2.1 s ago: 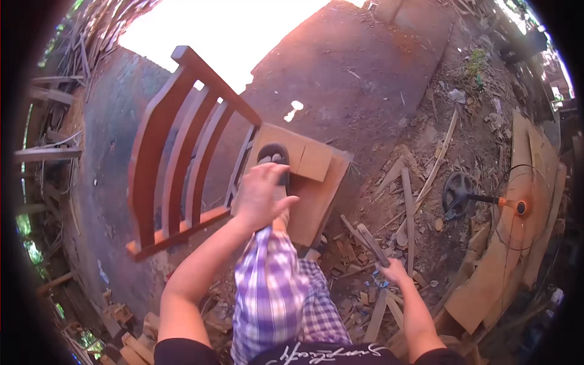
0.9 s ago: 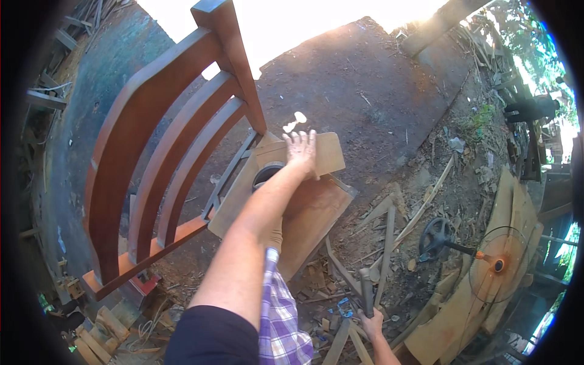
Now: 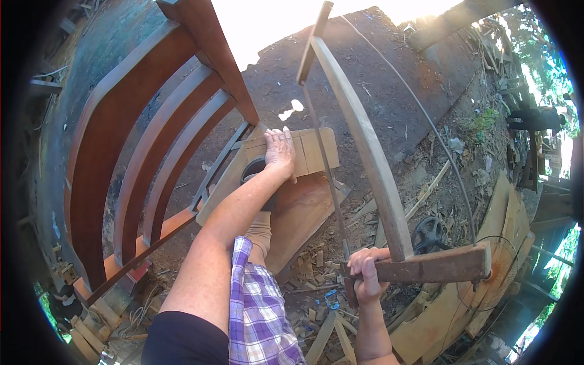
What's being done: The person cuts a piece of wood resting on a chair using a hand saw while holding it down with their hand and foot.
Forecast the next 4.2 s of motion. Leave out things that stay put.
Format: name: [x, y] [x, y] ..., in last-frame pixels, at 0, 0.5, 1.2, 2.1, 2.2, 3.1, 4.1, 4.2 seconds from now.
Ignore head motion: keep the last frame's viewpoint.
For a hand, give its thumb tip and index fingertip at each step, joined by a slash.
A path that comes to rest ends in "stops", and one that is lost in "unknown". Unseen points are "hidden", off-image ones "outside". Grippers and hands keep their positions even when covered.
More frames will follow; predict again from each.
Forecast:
wooden bow saw: [369, 151] [345, 151] [318, 134] [334, 143] [325, 138] [312, 134] [332, 141] [332, 135]
right hand: [369, 259]/[367, 264] [348, 251]/[349, 258] [328, 210]/[332, 220] [336, 226]/[342, 231] [337, 221]/[343, 224] [332, 221]/[335, 228] [329, 228]/[332, 231] [335, 222]/[337, 228]

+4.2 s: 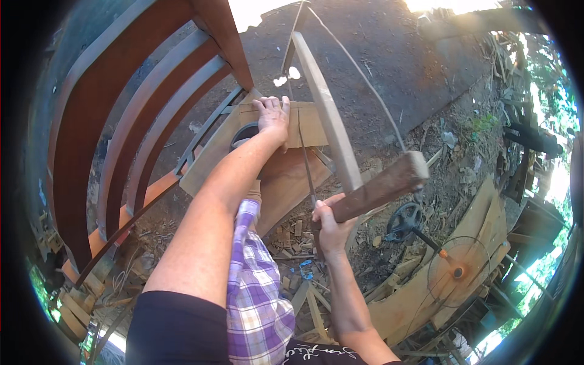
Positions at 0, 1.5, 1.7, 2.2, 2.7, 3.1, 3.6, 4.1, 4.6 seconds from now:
wooden bow saw: [328, 114] [318, 101] [305, 97] [321, 97] [306, 83] [302, 87] [324, 102] [311, 84] [320, 93]
left hand: [279, 148]/[282, 96] [287, 135]/[274, 92] [284, 146]/[278, 94] stops
right hand: [320, 202]/[321, 208] [324, 198]/[329, 202] [317, 191]/[324, 197] [331, 206]/[336, 217] [309, 155]/[314, 157] [317, 156]/[321, 158] [335, 193]/[341, 205] [313, 150]/[318, 156] [323, 161]/[327, 171]

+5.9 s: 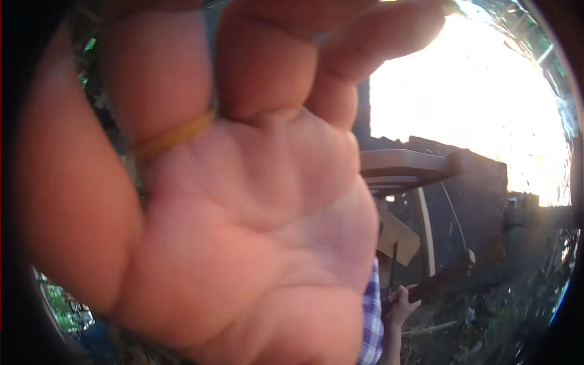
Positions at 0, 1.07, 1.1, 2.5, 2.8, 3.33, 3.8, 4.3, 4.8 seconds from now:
wooden bow saw: [425, 228] [429, 228] [430, 227] [429, 243] [422, 208] [421, 222] [424, 244] [424, 230] [421, 221]
small flat wooden board: [394, 237] [400, 230] [401, 230] [389, 231] stops
left hand: [58, 267]/[129, 19] [381, 235]/[389, 222] [378, 234]/[386, 221] [383, 224]/[395, 211] [373, 236]/[393, 210] [375, 232]/[395, 210] [380, 228]/[394, 211] [368, 242]/[395, 210] [374, 234]/[393, 213]
right hand: [397, 284]/[404, 285] [417, 284]/[420, 283] [417, 282]/[420, 281] [404, 306]/[404, 314] [406, 255]/[406, 257] [404, 271]/[404, 274] [396, 295]/[396, 298] [394, 283]/[395, 282] [397, 268]/[399, 270]

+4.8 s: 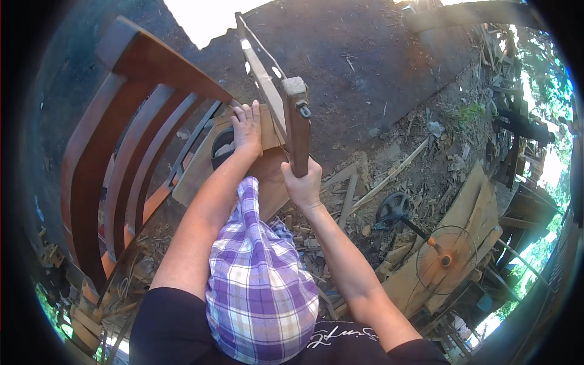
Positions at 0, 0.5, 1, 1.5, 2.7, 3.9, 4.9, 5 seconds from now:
wooden bow saw: [273, 99] [267, 101] [248, 107] [247, 81] [272, 72] [275, 80] [265, 81] [270, 84]
small flat wooden board: [258, 127] [255, 121] [250, 117] [250, 118] [262, 114] [258, 118] [265, 116] [263, 120]
left hand: [254, 138]/[254, 104] [250, 120]/[250, 97] [252, 154]/[247, 126] [253, 119]/[231, 100] [253, 128]/[242, 105] [256, 127]/[245, 106] [256, 113]/[251, 96] [251, 113]/[248, 99]
right hand: [287, 167]/[291, 167] [283, 162]/[286, 154] [270, 151]/[270, 143] [275, 161]/[276, 148] [296, 145]/[301, 136] [291, 139]/[297, 135] [286, 151]/[295, 147] [285, 153]/[294, 151]

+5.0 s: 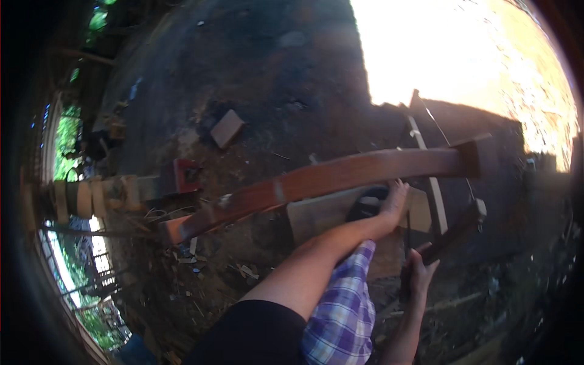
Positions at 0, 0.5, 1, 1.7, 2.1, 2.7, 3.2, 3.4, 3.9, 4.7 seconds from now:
wooden bow saw: [435, 192] [432, 200] [435, 210] [440, 227] [429, 199] [431, 194] [431, 208] [442, 228] [436, 198] [442, 227]
left hand: [398, 196]/[401, 183] [396, 201]/[406, 182] [398, 200]/[408, 182] [392, 203]/[405, 181] [381, 220]/[405, 181] [385, 216]/[401, 179] [393, 197]/[401, 180] stops
right hand: [412, 249]/[418, 251] [410, 242]/[410, 252] [408, 264]/[409, 271] [409, 285]/[405, 294] [400, 269]/[402, 273] [417, 260]/[418, 265] [411, 274]/[416, 272] [418, 303]/[419, 308] [412, 272]/[415, 273] [418, 288]/[417, 296]

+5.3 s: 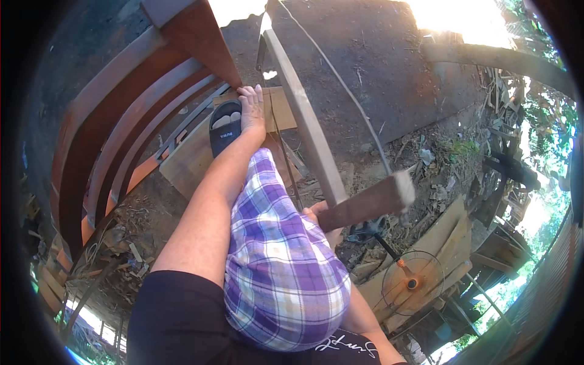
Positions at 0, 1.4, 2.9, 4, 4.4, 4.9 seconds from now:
wooden bow saw: [307, 123] [302, 107] [274, 71] [275, 71] [291, 101] [269, 68]
left hand: [255, 105]/[257, 85] [259, 114]/[261, 90] [251, 111]/[250, 82] [252, 111]/[253, 86] [253, 117]/[253, 84] [253, 116]/[254, 83]
right hand: [302, 196]/[305, 201] [296, 183]/[301, 189] [278, 144]/[284, 151] [280, 128]/[281, 127] [297, 184]/[301, 193] [275, 126]/[277, 120]

